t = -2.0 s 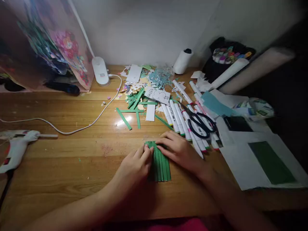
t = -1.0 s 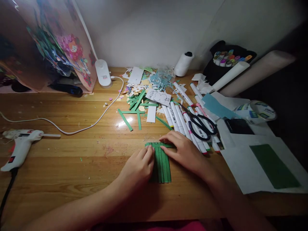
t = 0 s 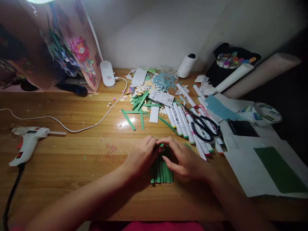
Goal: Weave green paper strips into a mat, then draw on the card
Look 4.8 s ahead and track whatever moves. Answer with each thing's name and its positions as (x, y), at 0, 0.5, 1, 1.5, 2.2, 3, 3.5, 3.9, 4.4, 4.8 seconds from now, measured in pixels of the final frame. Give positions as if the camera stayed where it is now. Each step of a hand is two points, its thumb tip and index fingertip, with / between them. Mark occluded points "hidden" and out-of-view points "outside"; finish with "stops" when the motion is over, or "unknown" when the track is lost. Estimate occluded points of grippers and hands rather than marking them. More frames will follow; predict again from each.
green slit paper mat: (161, 169) (162, 165) (162, 166) (161, 166) (161, 165) (162, 165) (164, 161) (165, 159) stops
left hand: (159, 146)/(157, 149) (156, 145)/(157, 148) (156, 145)/(156, 150) (155, 146)/(156, 150) (158, 147)/(157, 149) (159, 148)/(161, 148) (158, 163)/(162, 156) (161, 166)/(164, 155) (161, 168)/(164, 156) (161, 170)/(165, 158)
right hand: (166, 156)/(155, 145) (165, 167)/(160, 145) (165, 155)/(161, 147) (163, 145)/(162, 143) (170, 136)/(165, 131) (168, 148)/(168, 149) (173, 147)/(169, 144) (174, 143)/(171, 145) (167, 146)/(165, 145) (162, 146)/(161, 145)

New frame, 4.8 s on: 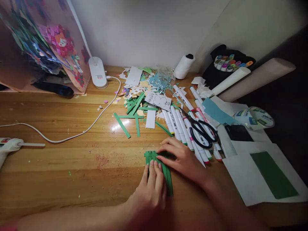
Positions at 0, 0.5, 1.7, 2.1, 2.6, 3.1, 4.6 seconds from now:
green slit paper mat: (164, 170) (163, 167) (164, 181) (163, 181) (162, 185) (163, 184) (155, 165)
green paper strip: (158, 155) (163, 154) (163, 151) (164, 151) (170, 155) (170, 154) (162, 154)
left hand: (159, 185)/(163, 169) (159, 178)/(164, 169) (162, 154)/(162, 158) (161, 154)/(162, 157) (163, 156)/(163, 158) (163, 156)/(164, 157) (168, 182)/(168, 165)
right hand: (160, 156)/(158, 155) (167, 157)/(165, 149) (169, 164)/(165, 153) (170, 171)/(163, 152) (169, 149)/(167, 141) (172, 155)/(167, 148) (170, 152)/(168, 155)

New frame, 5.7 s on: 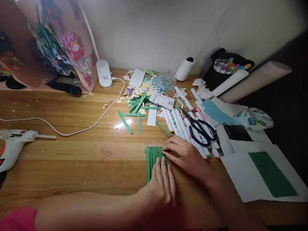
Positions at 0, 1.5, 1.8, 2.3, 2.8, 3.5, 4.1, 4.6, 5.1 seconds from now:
green slit paper mat: (154, 162) (151, 165) (152, 164) (152, 164) (151, 164) (156, 170) (158, 177) (159, 174) (160, 171)
green paper strip: (160, 150) (149, 149) (152, 150) (152, 150) (148, 150) (160, 151) hidden hidden hidden
green paper strip: (125, 123) (125, 123) (125, 123) (125, 123) (125, 123) (125, 124) (152, 149) (154, 158) (152, 156)
left hand: (170, 183)/(171, 167) (168, 183)/(172, 171) (174, 183)/(172, 167) (170, 181)/(171, 166) (175, 184)/(172, 168) (121, 115)/(117, 113) (139, 145)/(133, 148) (152, 154)/(140, 156) (143, 167)/(151, 164)
right hand: (164, 151)/(164, 153) (153, 150)/(152, 152) (158, 148)/(156, 151) (160, 150)/(157, 151) (160, 153)/(152, 153) (169, 137)/(164, 136) (155, 162)/(156, 144) (156, 164)/(153, 155) (158, 155)/(154, 146)

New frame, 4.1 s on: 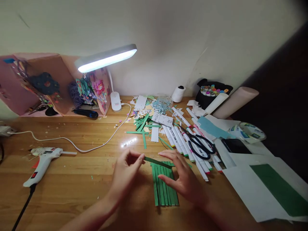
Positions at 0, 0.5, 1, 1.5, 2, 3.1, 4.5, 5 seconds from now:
green paper strip: (158, 162) (160, 172) (158, 171) (162, 170) (162, 171) (168, 171) (153, 168) (151, 166)
left hand: (147, 155)/(141, 159) (157, 165)/(147, 168) (150, 180)/(157, 177) (152, 186)/(161, 178) (150, 187)/(162, 177) (154, 175)/(160, 163) (154, 170)/(155, 160) (154, 169)/(156, 162)
right hand: (161, 173)/(160, 156) (162, 177)/(159, 168) (163, 168)/(159, 160) (162, 166)/(157, 159) (163, 166)/(158, 161) (162, 172)/(157, 168) (160, 177)/(156, 166) (159, 173)/(155, 165)

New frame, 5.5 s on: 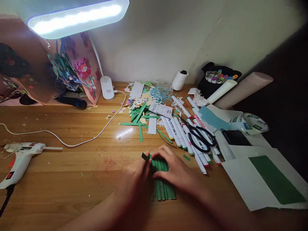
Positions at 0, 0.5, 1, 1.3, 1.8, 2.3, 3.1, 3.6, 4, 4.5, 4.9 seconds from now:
green paper strip: (145, 157) (145, 158) (150, 164) (164, 171) (159, 166) (160, 165) (159, 164) (159, 165) (160, 164) stops
left hand: (149, 165)/(153, 158) (149, 165)/(152, 157) (154, 170)/(154, 165) (152, 170)/(155, 166) (149, 163)/(151, 157) (149, 188)/(157, 172) (148, 185)/(156, 169) (153, 185)/(158, 169) (153, 186)/(158, 172) (152, 188)/(157, 173) (155, 187)/(157, 174)
right hand: (155, 176)/(153, 160) (154, 165)/(152, 159) (159, 159)/(154, 150) (160, 160)/(155, 151) (164, 169)/(156, 167) (162, 166)/(157, 166) (162, 165)/(160, 168) (160, 163)/(157, 165) stops

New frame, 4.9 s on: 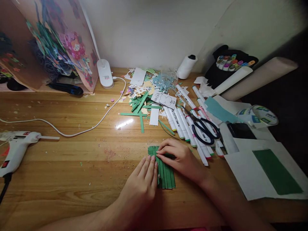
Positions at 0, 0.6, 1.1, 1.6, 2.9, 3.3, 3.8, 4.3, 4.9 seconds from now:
green slit paper mat: (163, 169) (164, 170) (166, 170) (165, 168) (164, 170) (165, 169) (166, 168) (169, 172) (167, 172)
green paper strip: (163, 155) (163, 155) (162, 154) (154, 152) (161, 152) (164, 154) (165, 154) (167, 156) (162, 148)
left hand: (155, 177)/(158, 165) (168, 187)/(160, 161) (158, 160)/(159, 156) (157, 152)/(157, 157) (157, 153)/(161, 151) (157, 158)/(162, 158) (158, 168)/(162, 169) (167, 155)/(164, 159) (161, 153)/(163, 158)
right hand: (160, 153)/(159, 157) (162, 153)/(161, 154) (164, 155)/(165, 155) (165, 175)/(160, 152) (169, 154)/(164, 155) (169, 154)/(165, 154) (169, 154)/(167, 154) (172, 148)/(165, 143) (170, 165)/(164, 150)

